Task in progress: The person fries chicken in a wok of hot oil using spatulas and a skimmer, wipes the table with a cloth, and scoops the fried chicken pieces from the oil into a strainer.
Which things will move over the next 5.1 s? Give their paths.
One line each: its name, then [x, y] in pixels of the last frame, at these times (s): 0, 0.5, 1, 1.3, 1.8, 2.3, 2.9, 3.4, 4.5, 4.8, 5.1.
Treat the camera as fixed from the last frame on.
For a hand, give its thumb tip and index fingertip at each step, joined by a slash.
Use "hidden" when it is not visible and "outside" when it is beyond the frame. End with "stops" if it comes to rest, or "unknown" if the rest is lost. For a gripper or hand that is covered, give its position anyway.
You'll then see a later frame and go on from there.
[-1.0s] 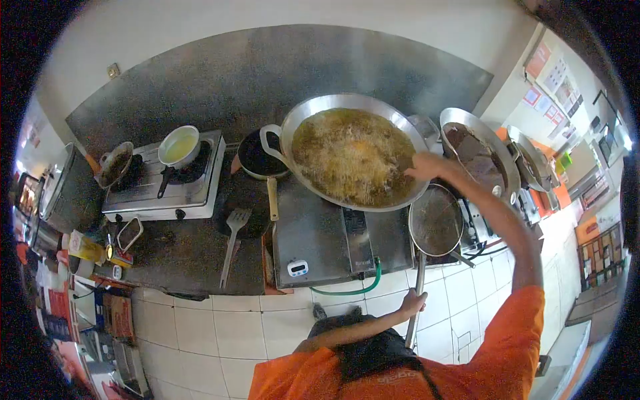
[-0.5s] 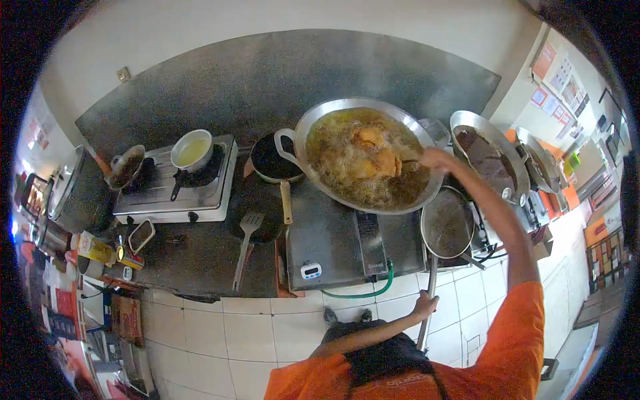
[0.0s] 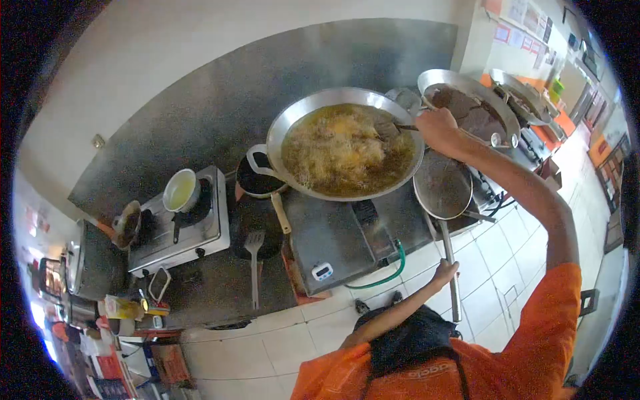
slotted metal spatula: [402, 127] [410, 130] [419, 124] [401, 109] [367, 113] [339, 142] [354, 158] hidden [283, 154] [299, 160] [291, 162]
large long-handled mesh skimmer: [443, 205] [445, 204] [445, 204] [445, 204] [444, 199] [465, 200] [409, 90] [398, 123] [386, 131] [385, 136] [385, 152]
batch of fried chicken pieces: [345, 148] [345, 148] [345, 148] [345, 148] [345, 148] [345, 148] [345, 148] [345, 148] [327, 148] [325, 148] [322, 150]
left hand: [457, 262]/[449, 265] [457, 222]/[450, 213] [427, 152]/[434, 152] [409, 131]/[413, 136] [352, 133]/[350, 149] [322, 174]/[320, 188] [330, 177]/[328, 176] [341, 164]/[340, 164] [262, 133]/[258, 141] [289, 148]/[285, 151] [272, 169]/[265, 170]
right hand: [429, 129]/[427, 127] [438, 151]/[445, 153] [430, 154]/[423, 157] [412, 139]/[406, 141] [453, 244]/[454, 249] [486, 257]/[485, 259] [463, 129]/[462, 116] [438, 139]/[441, 138] [423, 127]/[429, 129] [420, 139]/[433, 144] [419, 162]/[430, 166]

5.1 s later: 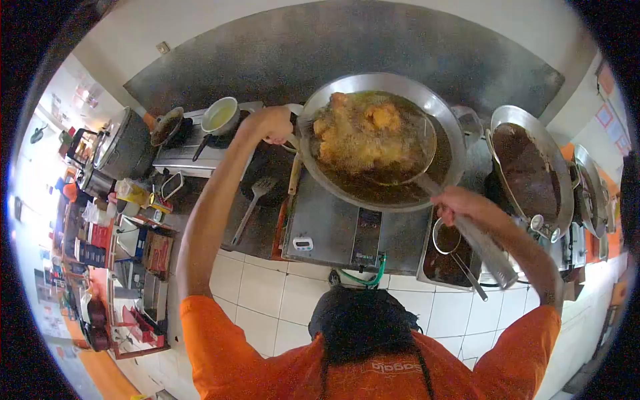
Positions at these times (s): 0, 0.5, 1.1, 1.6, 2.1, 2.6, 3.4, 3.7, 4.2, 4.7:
slotted metal spatula: [303, 138] hidden hidden hidden [309, 108] [302, 146] [287, 115] [294, 131] [300, 130] [298, 136]
large long-handled mesh skimmer: [412, 168] [398, 171] [386, 159] [391, 159] [399, 160] [406, 161] [387, 159] [379, 163] [370, 155] [383, 167]
batch of fried chicken pieces: [362, 133] [359, 133] [367, 130] [380, 130] [372, 132] [378, 136] [368, 131] [368, 134] [366, 122] [371, 130]
left hand: [280, 137]/[275, 135] [284, 117]/[281, 120] [314, 111]/[313, 111] [338, 115]/[337, 116] [283, 114]/[285, 110] [281, 136]/[276, 135] [275, 126]/[272, 126] [277, 142]/[275, 141] [280, 145]/[279, 144] [281, 155]/[278, 155]
right hand: [433, 201]/[442, 211] [436, 203]/[438, 212] [417, 188]/[427, 195] [415, 190]/[419, 196] [444, 182]/[448, 190] [445, 182]/[453, 187] [432, 186]/[436, 192] [427, 200]/[424, 204] [411, 199]/[415, 208] [418, 228]/[421, 232]

